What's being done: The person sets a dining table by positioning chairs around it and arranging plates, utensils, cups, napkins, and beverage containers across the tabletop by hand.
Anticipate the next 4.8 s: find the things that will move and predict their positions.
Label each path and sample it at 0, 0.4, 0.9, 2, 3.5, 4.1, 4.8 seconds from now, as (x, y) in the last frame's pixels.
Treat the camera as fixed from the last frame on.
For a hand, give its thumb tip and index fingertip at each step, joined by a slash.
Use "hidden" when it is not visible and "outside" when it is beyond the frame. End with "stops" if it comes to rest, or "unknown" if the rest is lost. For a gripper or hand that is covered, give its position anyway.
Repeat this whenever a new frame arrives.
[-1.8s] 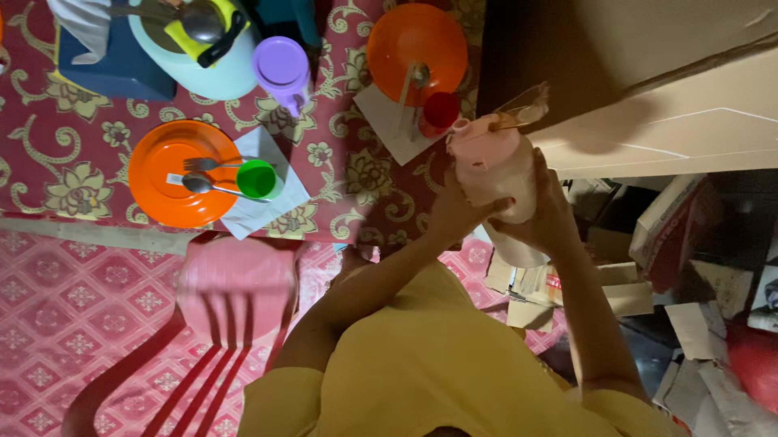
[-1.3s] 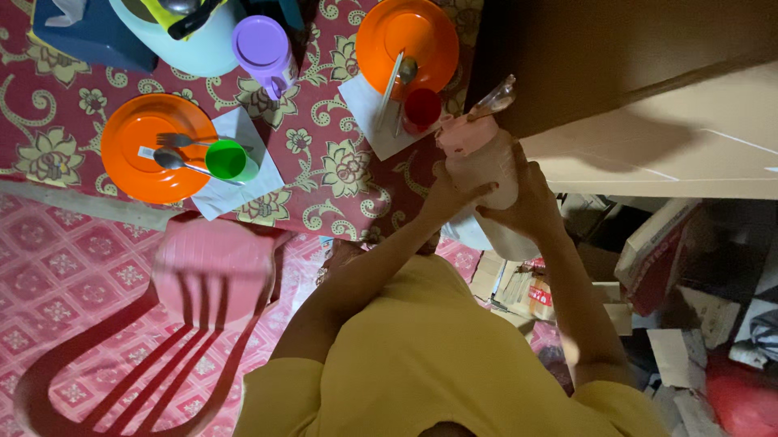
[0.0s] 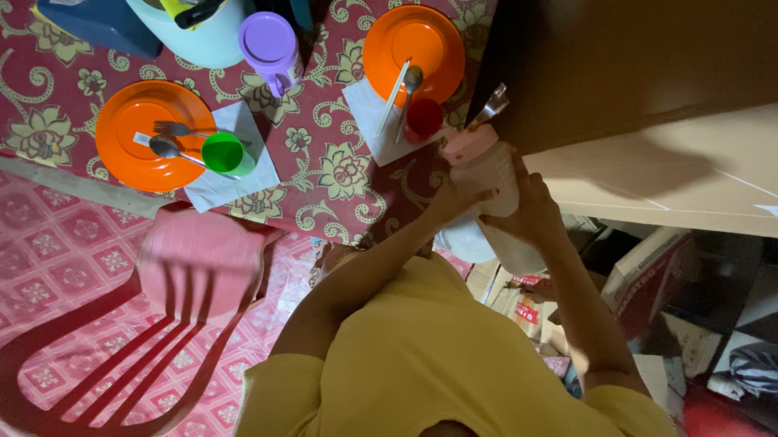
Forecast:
water bottle with pink lid: (494, 197) (495, 197) (494, 197) (493, 194) (491, 195) (491, 195) (498, 179)
left hand: (495, 202)/(457, 170) (495, 204)/(458, 171) (497, 202)/(460, 170) (497, 201)/(461, 168) (497, 202)/(462, 167) (497, 202)/(462, 167) (508, 191)/(461, 147)

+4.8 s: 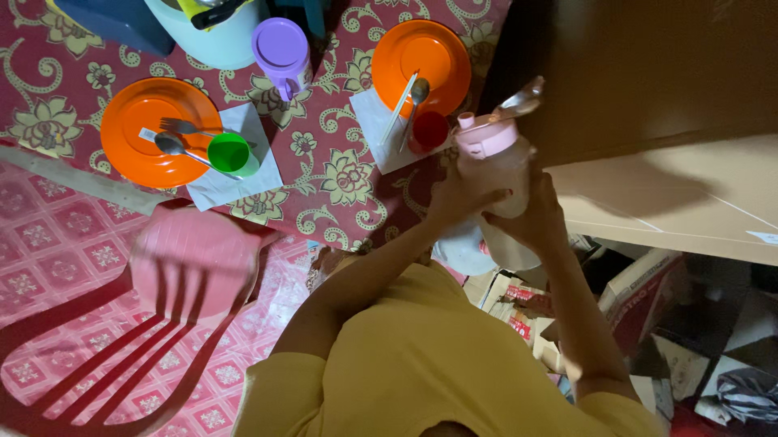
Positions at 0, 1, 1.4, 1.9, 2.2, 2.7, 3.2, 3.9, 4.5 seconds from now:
water bottle with pink lid: (500, 186) (367, 162) (339, 161) (332, 177) (330, 183) (314, 181) (315, 179) (316, 176) (311, 164)
left hand: (510, 198)/(465, 152) (348, 219)/(280, 165) (313, 211)/(255, 156) (297, 223)/(257, 163) (292, 217)/(250, 154) (298, 210)/(252, 147) (303, 206)/(258, 146) (294, 198)/(260, 139) (164, 127)/(165, 99)
right hand: (487, 222)/(534, 153) (374, 170)/(363, 152) (309, 184)/(320, 159) (274, 210)/(304, 168) (272, 228)/(311, 166) (212, 150)/(208, 96) (203, 142)/(205, 112) (215, 131)/(235, 102) (258, 7)/outside

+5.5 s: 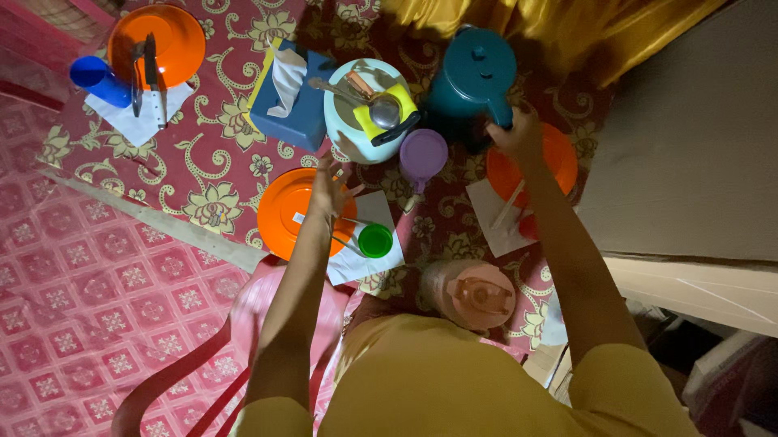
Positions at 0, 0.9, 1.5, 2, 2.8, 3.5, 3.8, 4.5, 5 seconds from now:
dark teal kettle: (472, 83) (469, 80) (469, 80) (469, 80) (469, 80) (469, 80) (469, 80) (468, 81) (454, 88)
light blue utensil holder: (367, 110) (368, 116) (374, 83) (381, 51) (388, 46) stops
left hand: (326, 156)/(332, 152) (318, 116)/(342, 122) (331, 80)/(356, 87) (341, 41)/(341, 62) (331, 75)/(333, 74) (444, 326)/(450, 247) (429, 230)/(422, 203) (427, 182)/(423, 182) (426, 187)/(423, 190)
right hand: (488, 123)/(498, 122) (359, 50)/(374, 71) (366, 16)/(381, 38) outside unknown

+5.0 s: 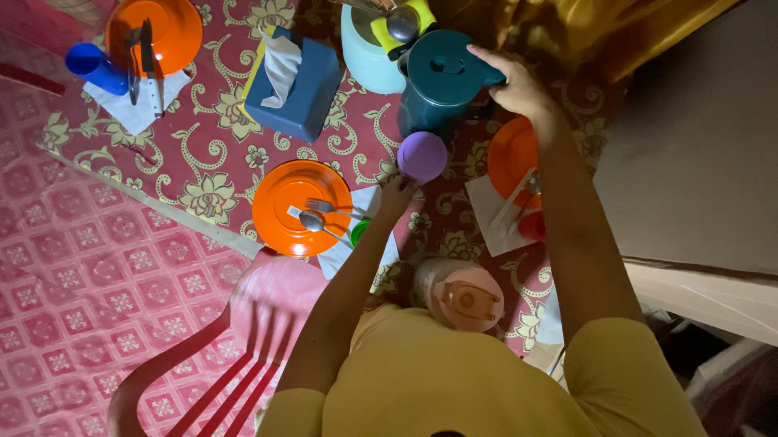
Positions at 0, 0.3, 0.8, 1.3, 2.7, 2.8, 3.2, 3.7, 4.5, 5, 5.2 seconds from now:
water bottle with pink lid: (459, 294) (459, 294) (459, 294) (456, 298) (341, 77) (342, 78) (354, 83) (359, 85) stops
left hand: (414, 182)/(412, 184) (410, 182)/(411, 184) (420, 276)/(418, 223) (457, 343)/(465, 291) (351, 116)/(292, 44) (352, 115)/(299, 54) (360, 109)/(313, 59) (364, 111)/(319, 61) (277, 126)/(272, 83) (291, 127)/(289, 93) (299, 127)/(298, 96)
right hand: (495, 90)/(470, 45) (503, 88)/(469, 43) (523, 216)/(510, 167) (446, 325)/(455, 269) (356, 113)/(322, 31) (359, 111)/(326, 34) (374, 116)/(351, 37) (375, 118)/(359, 37) (431, 200)/(432, 129) (470, 210)/(489, 144) (465, 210)/(487, 147)

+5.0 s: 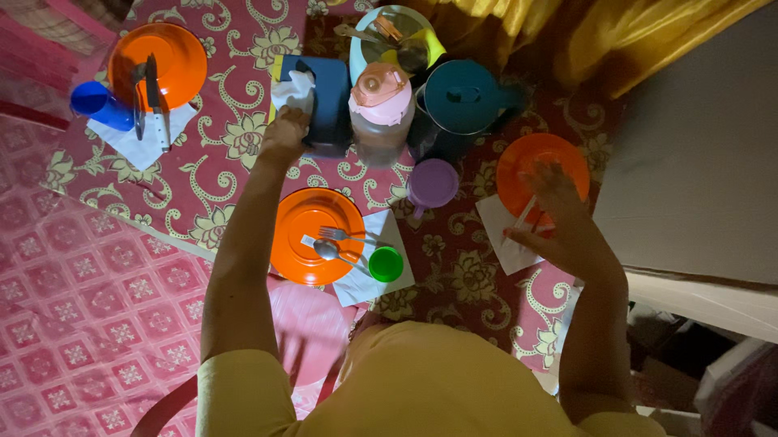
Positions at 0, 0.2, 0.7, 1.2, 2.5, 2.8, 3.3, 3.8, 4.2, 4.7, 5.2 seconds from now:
purple lidded mug: (432, 185) (432, 185) (432, 185) (421, 172) (416, 177) (415, 175) (419, 174) (417, 176) (432, 182) stops
left hand: (310, 152)/(308, 119) (319, 152)/(317, 122) (319, 157)/(310, 118) (315, 231)/(294, 215) (374, 241)/(358, 223) (421, 218)/(402, 183) (428, 215)/(409, 180) (420, 230)/(399, 189) (372, 329)/(353, 309) (368, 389)/(349, 379) (361, 409)/(343, 398)
right hand: (507, 236)/(524, 171) (501, 235)/(520, 173) (438, 212)/(468, 170) (402, 194)/(442, 152) (538, 113)/(550, 109) (522, 77)/(524, 75) (521, 72)/(523, 73) (546, 71)/(551, 73) (515, 210)/(511, 214) (471, 350)/(474, 321) (457, 371)/(472, 338)

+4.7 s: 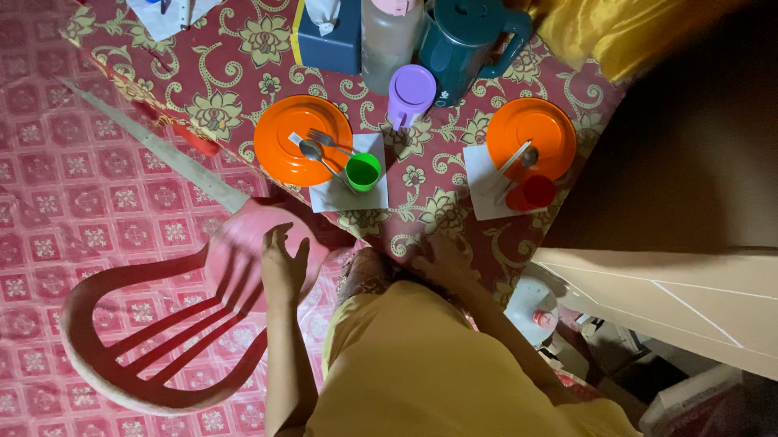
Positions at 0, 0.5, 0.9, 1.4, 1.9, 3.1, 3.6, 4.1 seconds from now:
left hand: (306, 241)/(290, 225) (295, 262)/(279, 244) (263, 296)/(249, 276) (237, 326)/(224, 307) (137, 368)/(77, 398) (149, 381)/(128, 403) (178, 329)/(110, 340) (216, 180)/(199, 159)
right hand: (420, 259)/(429, 233) (402, 281)/(423, 248) (403, 274)/(425, 246) (409, 269)/(421, 246) (412, 269)/(424, 246) (421, 269)/(431, 247) (402, 280)/(434, 250) (407, 269)/(431, 244)

